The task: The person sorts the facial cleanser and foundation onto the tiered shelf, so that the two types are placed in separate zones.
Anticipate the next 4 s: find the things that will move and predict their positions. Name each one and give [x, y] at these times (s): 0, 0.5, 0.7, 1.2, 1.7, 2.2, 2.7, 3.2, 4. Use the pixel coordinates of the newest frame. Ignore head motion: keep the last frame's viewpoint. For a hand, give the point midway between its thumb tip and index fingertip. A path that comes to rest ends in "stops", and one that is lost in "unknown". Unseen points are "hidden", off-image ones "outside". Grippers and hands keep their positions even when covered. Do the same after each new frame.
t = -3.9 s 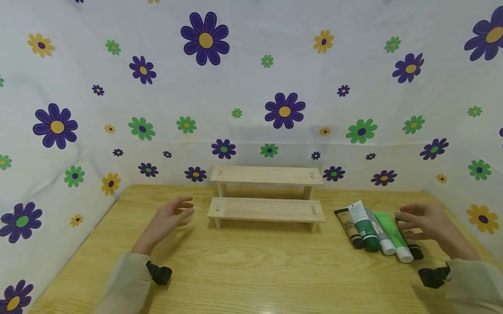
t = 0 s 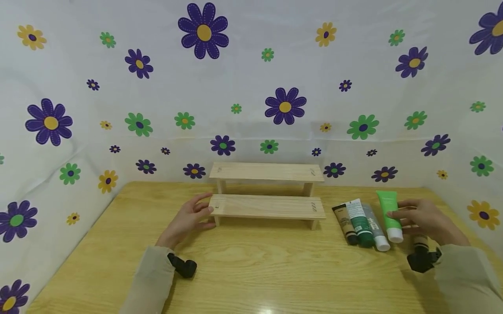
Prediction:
light green cleanser tube with white cap: [391, 215] [385, 213] [381, 207] [364, 192] [356, 185] [346, 182] [336, 180] [327, 177] [319, 175]
right hand: [393, 207] [385, 203] [381, 198] [363, 184] [356, 179] [346, 175] [337, 173] [328, 170] [320, 168]

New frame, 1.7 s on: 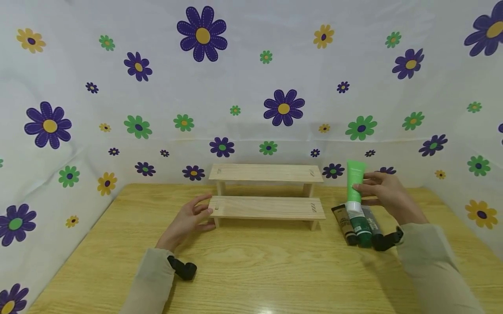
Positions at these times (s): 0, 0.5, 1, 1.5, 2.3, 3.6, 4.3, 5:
light green cleanser tube with white cap: [355, 186] [345, 182] [335, 180] [326, 178] [318, 176] [302, 167] [296, 162] [288, 156]
right hand: [355, 179] [345, 175] [336, 173] [327, 171] [319, 169] [304, 161] [298, 158] [289, 153]

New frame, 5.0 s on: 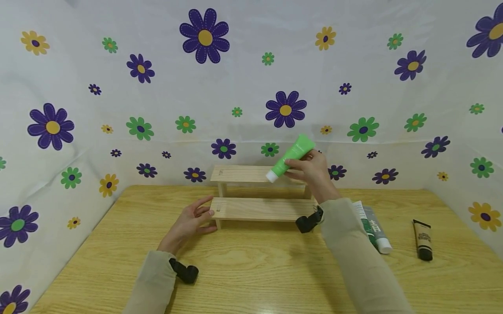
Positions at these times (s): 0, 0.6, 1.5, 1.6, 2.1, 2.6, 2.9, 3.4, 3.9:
light green cleanser tube with white cap: [290, 158] [281, 155] [260, 150] [256, 150] [250, 152] stops
right hand: [291, 155] [284, 152] [263, 148] [259, 148] [253, 151] [265, 153] [276, 152] [292, 153] [307, 156]

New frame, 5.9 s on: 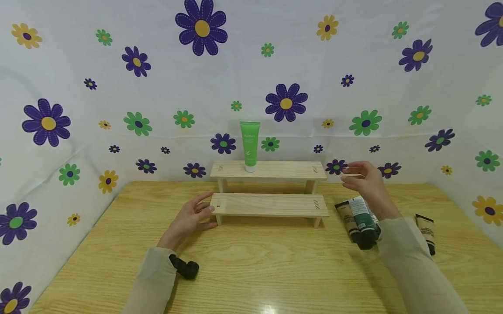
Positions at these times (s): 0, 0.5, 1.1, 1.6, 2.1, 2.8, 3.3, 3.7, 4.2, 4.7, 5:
white and dark green cleanser tube: [363, 219] [363, 219] [363, 219] [363, 219] [363, 219] [361, 224] [361, 226] [357, 225] [355, 221] [357, 211] [357, 208]
right hand: [343, 169] [347, 176] [355, 183] [362, 189] [366, 194] [363, 205] [360, 212] [354, 213] [355, 207] [358, 198] [358, 194]

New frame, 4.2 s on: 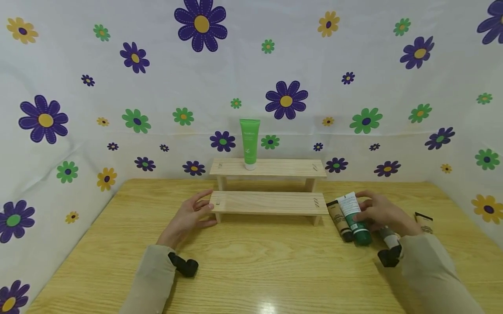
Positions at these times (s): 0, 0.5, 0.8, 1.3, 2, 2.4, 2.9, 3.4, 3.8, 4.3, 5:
white and dark green cleanser tube: [355, 219] [356, 209] [356, 207] [355, 202] [353, 196] [354, 191] [353, 183] [351, 178] [349, 172] [342, 164] [327, 156]
right hand: [354, 205] [357, 196] [358, 192] [357, 187] [355, 181] [356, 176] [357, 170] [355, 165] [352, 161] [346, 155] [332, 151]

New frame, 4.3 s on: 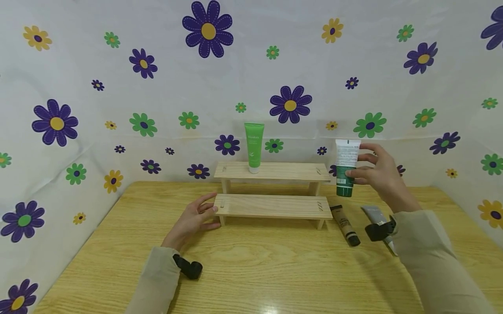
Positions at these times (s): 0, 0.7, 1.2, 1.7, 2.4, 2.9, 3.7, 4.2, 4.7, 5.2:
white and dark green cleanser tube: [346, 167] [330, 160] [324, 157] [313, 155] [296, 153] [287, 152] stops
right hand: [350, 158] [335, 154] [328, 151] [317, 153] [301, 151] [292, 150] [306, 151] [317, 155] [326, 157] [332, 162]

